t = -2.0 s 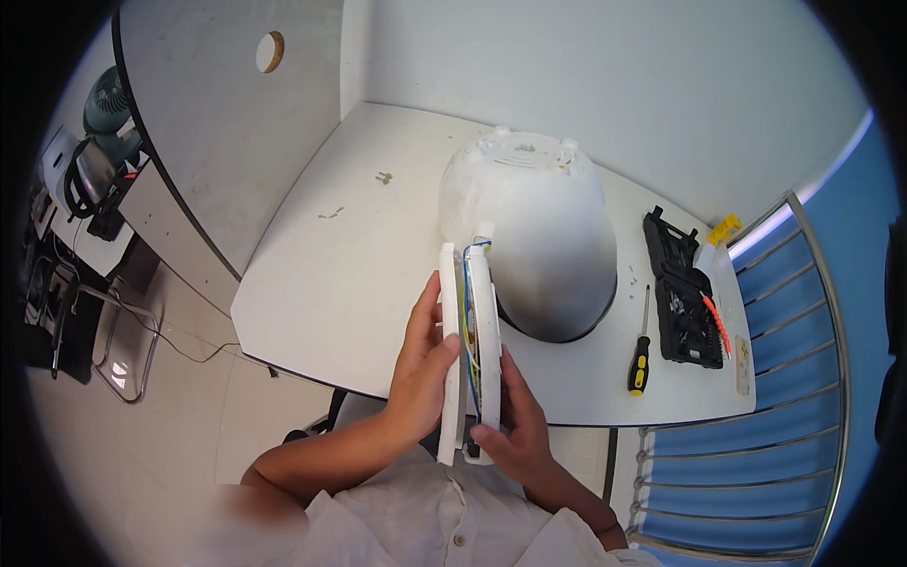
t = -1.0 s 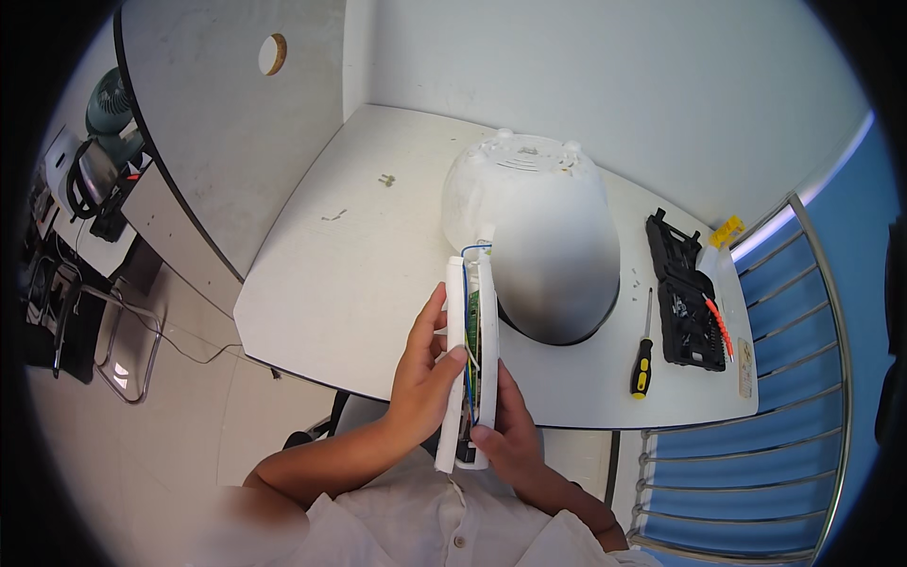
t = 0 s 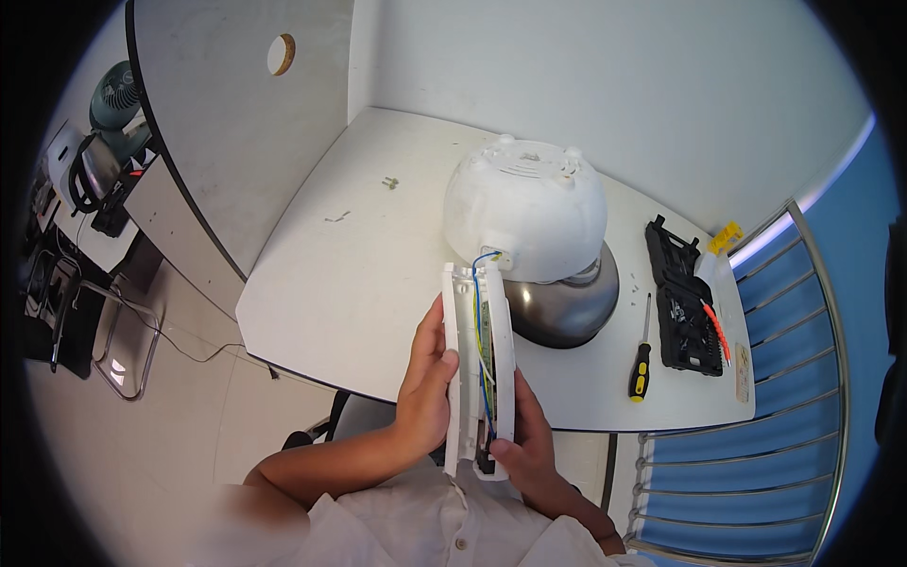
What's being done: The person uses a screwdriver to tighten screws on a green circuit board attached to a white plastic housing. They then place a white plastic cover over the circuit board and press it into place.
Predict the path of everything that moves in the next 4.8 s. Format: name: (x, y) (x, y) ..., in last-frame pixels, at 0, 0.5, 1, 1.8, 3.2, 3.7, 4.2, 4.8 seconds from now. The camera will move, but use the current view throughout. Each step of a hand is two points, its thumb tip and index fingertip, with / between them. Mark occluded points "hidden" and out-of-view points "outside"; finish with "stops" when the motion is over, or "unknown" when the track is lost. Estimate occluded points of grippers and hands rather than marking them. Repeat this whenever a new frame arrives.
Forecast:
white plastic handle cover: (459, 370) (459, 369) (452, 362) (465, 332) (449, 399) (461, 409) (469, 410) (469, 413)
white housing with green circuit board: (495, 371) (504, 367) (497, 375) (507, 404) (485, 398) (493, 416) (502, 417) (494, 412)
left hand: (452, 354)/(444, 299) (457, 356)/(446, 299) (447, 344)/(434, 294) (461, 317)/(460, 271) (452, 379)/(449, 333) (461, 383)/(463, 343) (471, 386)/(469, 344) (475, 398)/(468, 348)
right hand: (490, 441)/(514, 362) (538, 425)/(506, 369) (537, 433)/(490, 390) (528, 469)/(512, 402) (505, 454)/(491, 391) (481, 478)/(505, 406) (488, 478)/(516, 407) (481, 473)/(510, 401)

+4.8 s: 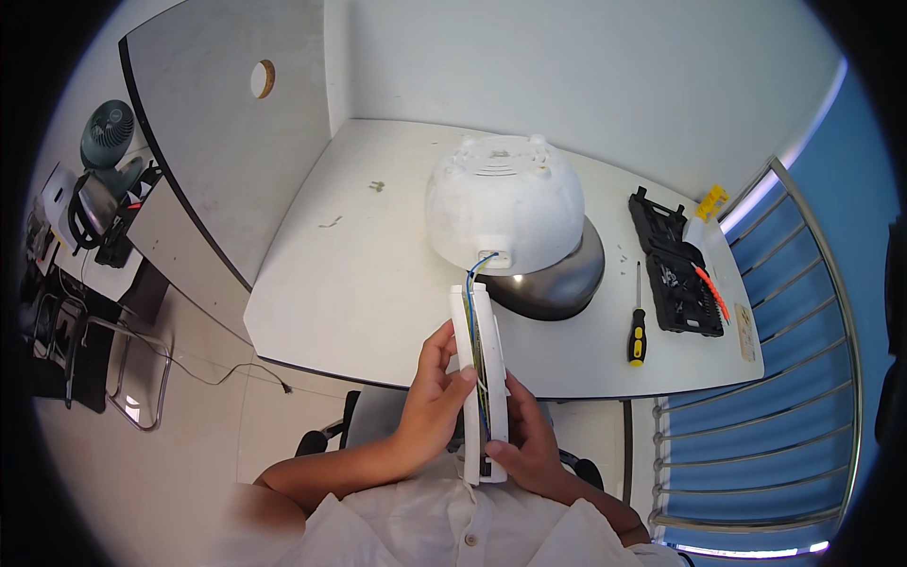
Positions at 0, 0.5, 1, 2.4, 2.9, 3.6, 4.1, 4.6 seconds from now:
white plastic handle cover: (466, 386) (471, 389) (467, 363) (456, 356) (454, 353) (406, 359) (401, 354) (400, 343)
white housing with green circuit board: (492, 384) (492, 387) (486, 361) (480, 355) (478, 353) (424, 364) (413, 364) (414, 358)
blue and yellow wires: (469, 283) (469, 283) (469, 283) (469, 283) (469, 283) (469, 283) (455, 301) (461, 311)
left hand: (469, 369)/(460, 324) (476, 371)/(467, 330) (473, 340)/(456, 307) (445, 318)/(461, 296) (458, 323)/(453, 293) (429, 344)/(425, 309) (415, 362)/(421, 316) (403, 384)/(407, 308)
right hand: (485, 444)/(507, 373) (484, 447)/(510, 375) (482, 422)/(508, 353) (477, 410)/(501, 340) (473, 413)/(502, 340) (477, 295)/(458, 257) (470, 302)/(450, 284) (471, 311)/(456, 291)

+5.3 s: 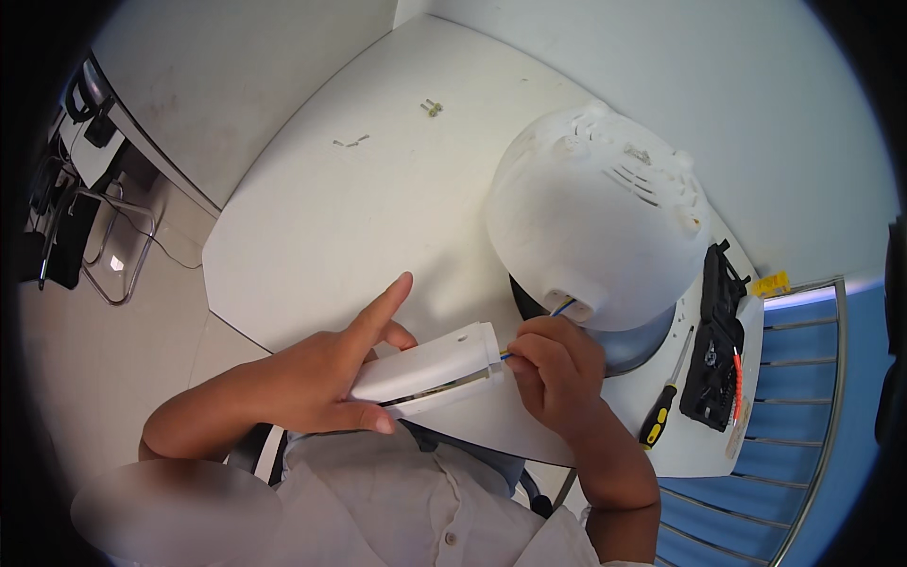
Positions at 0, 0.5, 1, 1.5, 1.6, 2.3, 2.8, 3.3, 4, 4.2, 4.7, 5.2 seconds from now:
white plastic handle cover: (417, 366) (416, 365) (422, 360) (416, 352) (419, 353) (413, 347) (410, 351) (416, 350) (414, 354) (415, 357) (420, 356) (423, 361)
blue and yellow wires: (506, 354) (484, 372) (566, 307) (508, 365) (510, 367) (519, 363) (523, 362) (518, 367) (522, 363) (525, 368) (538, 371) (566, 381)
left hand: (394, 432)/(398, 276) (383, 422)/(390, 261) (385, 416)/(388, 248) (383, 419)/(377, 229) (387, 426)/(374, 230) (374, 405)/(366, 224) (381, 431)/(363, 227) (380, 412)/(369, 243) (380, 422)/(360, 252) (380, 423)/(362, 252) (384, 426)/(372, 254) (385, 433)/(373, 246)
right hand: (503, 358)/(513, 343) (509, 366)/(506, 352) (505, 367)/(508, 352) (508, 364)/(506, 354) (509, 364)/(507, 354) (510, 363)/(512, 358) (508, 364)/(517, 359) (506, 362)/(506, 348) (500, 357)/(502, 344) (498, 368)/(502, 353) (495, 365)/(501, 358) (506, 361)/(509, 356)

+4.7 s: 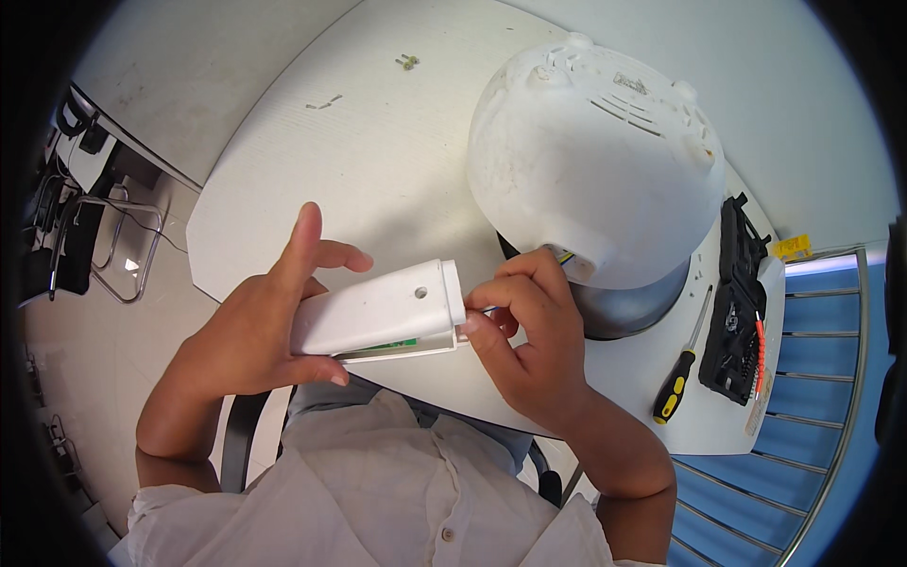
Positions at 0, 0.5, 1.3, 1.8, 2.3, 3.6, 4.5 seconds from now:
white plastic handle cover: (377, 309) (382, 315) (390, 334) (379, 325) (375, 315) stops
white housing with green circuit board: (383, 350) (389, 358) (396, 378) (386, 373) (383, 360) stops
blue and yellow wires: (483, 312) (503, 311) (505, 306) (501, 315) (464, 325) stops
left hand: (351, 392)/(307, 193) (352, 399)/(314, 188) (351, 416)/(335, 189) (345, 418)/(318, 173) (344, 408)/(315, 173) (348, 404)/(312, 179) (351, 404)/(314, 182)

